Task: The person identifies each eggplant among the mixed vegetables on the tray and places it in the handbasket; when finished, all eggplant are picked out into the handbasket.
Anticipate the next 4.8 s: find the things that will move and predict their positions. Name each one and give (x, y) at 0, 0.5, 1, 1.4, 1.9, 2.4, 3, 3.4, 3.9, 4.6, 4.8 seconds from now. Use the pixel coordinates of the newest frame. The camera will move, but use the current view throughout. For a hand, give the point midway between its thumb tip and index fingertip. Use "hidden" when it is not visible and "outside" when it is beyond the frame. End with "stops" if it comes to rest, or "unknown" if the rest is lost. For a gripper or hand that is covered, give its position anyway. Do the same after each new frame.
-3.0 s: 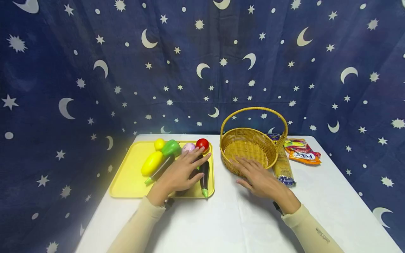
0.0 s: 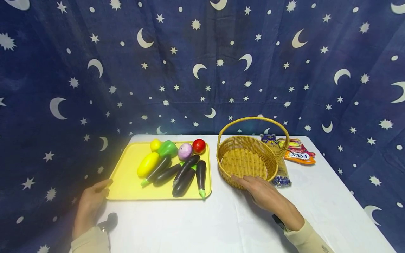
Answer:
dark eggplant with green stem: (201, 176) (201, 176) (201, 176) (201, 176) (201, 176) (201, 176) (201, 171) (201, 171) (202, 171) (206, 171) (214, 172)
right hand: (239, 184) (240, 186) (241, 188) (242, 190) (235, 187) (199, 183) (198, 185) (200, 183) (208, 182) (217, 178) (224, 177)

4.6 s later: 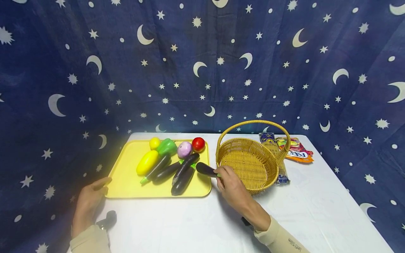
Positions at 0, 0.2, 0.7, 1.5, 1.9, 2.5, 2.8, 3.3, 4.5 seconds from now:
dark eggplant with green stem: (206, 169) (214, 171) (231, 170) (235, 150) (232, 150) (236, 152) (236, 155) stops
right hand: (217, 177) (224, 175) (246, 170) (244, 145) (240, 142) (249, 147) (250, 151) (248, 154) (243, 151)

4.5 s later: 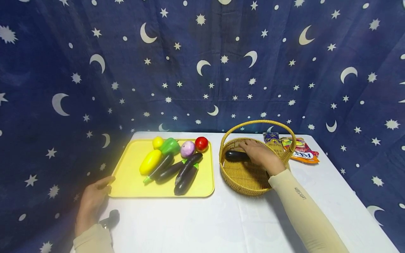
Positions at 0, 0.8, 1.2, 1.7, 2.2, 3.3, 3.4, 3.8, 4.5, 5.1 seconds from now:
plump dark eggplant with green stem: (186, 181) (186, 181) (186, 181) (186, 181) (185, 181) (184, 182) (184, 182) (187, 178) (206, 170) (236, 161)
right hand: (247, 151) (220, 167) (196, 170) (194, 167) (192, 168) (195, 168) (196, 168) (200, 165) (224, 165) (255, 159)

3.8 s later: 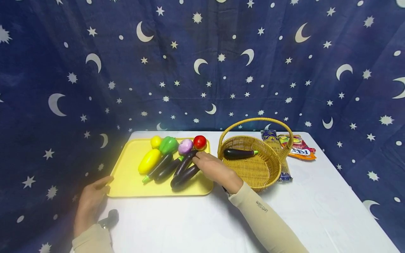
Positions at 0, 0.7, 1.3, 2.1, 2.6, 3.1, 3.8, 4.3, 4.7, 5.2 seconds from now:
plump dark eggplant with green stem: (185, 176) (205, 168) (235, 159) (244, 159) (242, 157) (242, 160) stops
right hand: (199, 164) (223, 163) (253, 157) (259, 156) (257, 152) (255, 153) (254, 154) (254, 155) (255, 156) (254, 152)

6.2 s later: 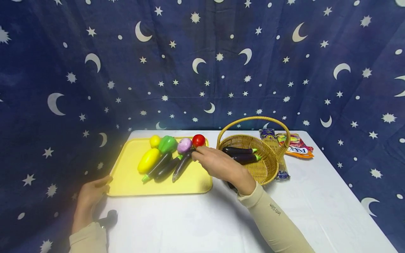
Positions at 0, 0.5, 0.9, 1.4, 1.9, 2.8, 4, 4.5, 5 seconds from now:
slender purple eggplant with pale stem: (184, 164) (184, 164) (184, 164) (189, 157) (189, 158) (190, 162) (199, 163) (216, 155) (241, 151)
right hand: (200, 161) (179, 175) (179, 176) (174, 178) (173, 181) (178, 177) (208, 155) (234, 146) (263, 144)

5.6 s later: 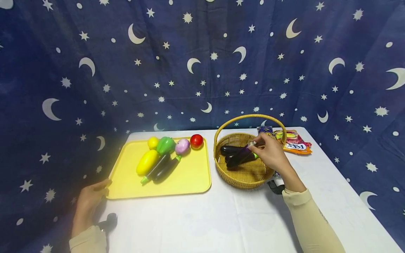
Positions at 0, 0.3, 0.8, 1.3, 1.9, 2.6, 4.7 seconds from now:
slender purple eggplant with pale stem: (239, 157) (238, 157) (235, 160) (237, 163) (237, 165) (238, 166) (242, 164)
right hand: (254, 145) (252, 145) (249, 149) (250, 153) (254, 158) (251, 158) (182, 158)

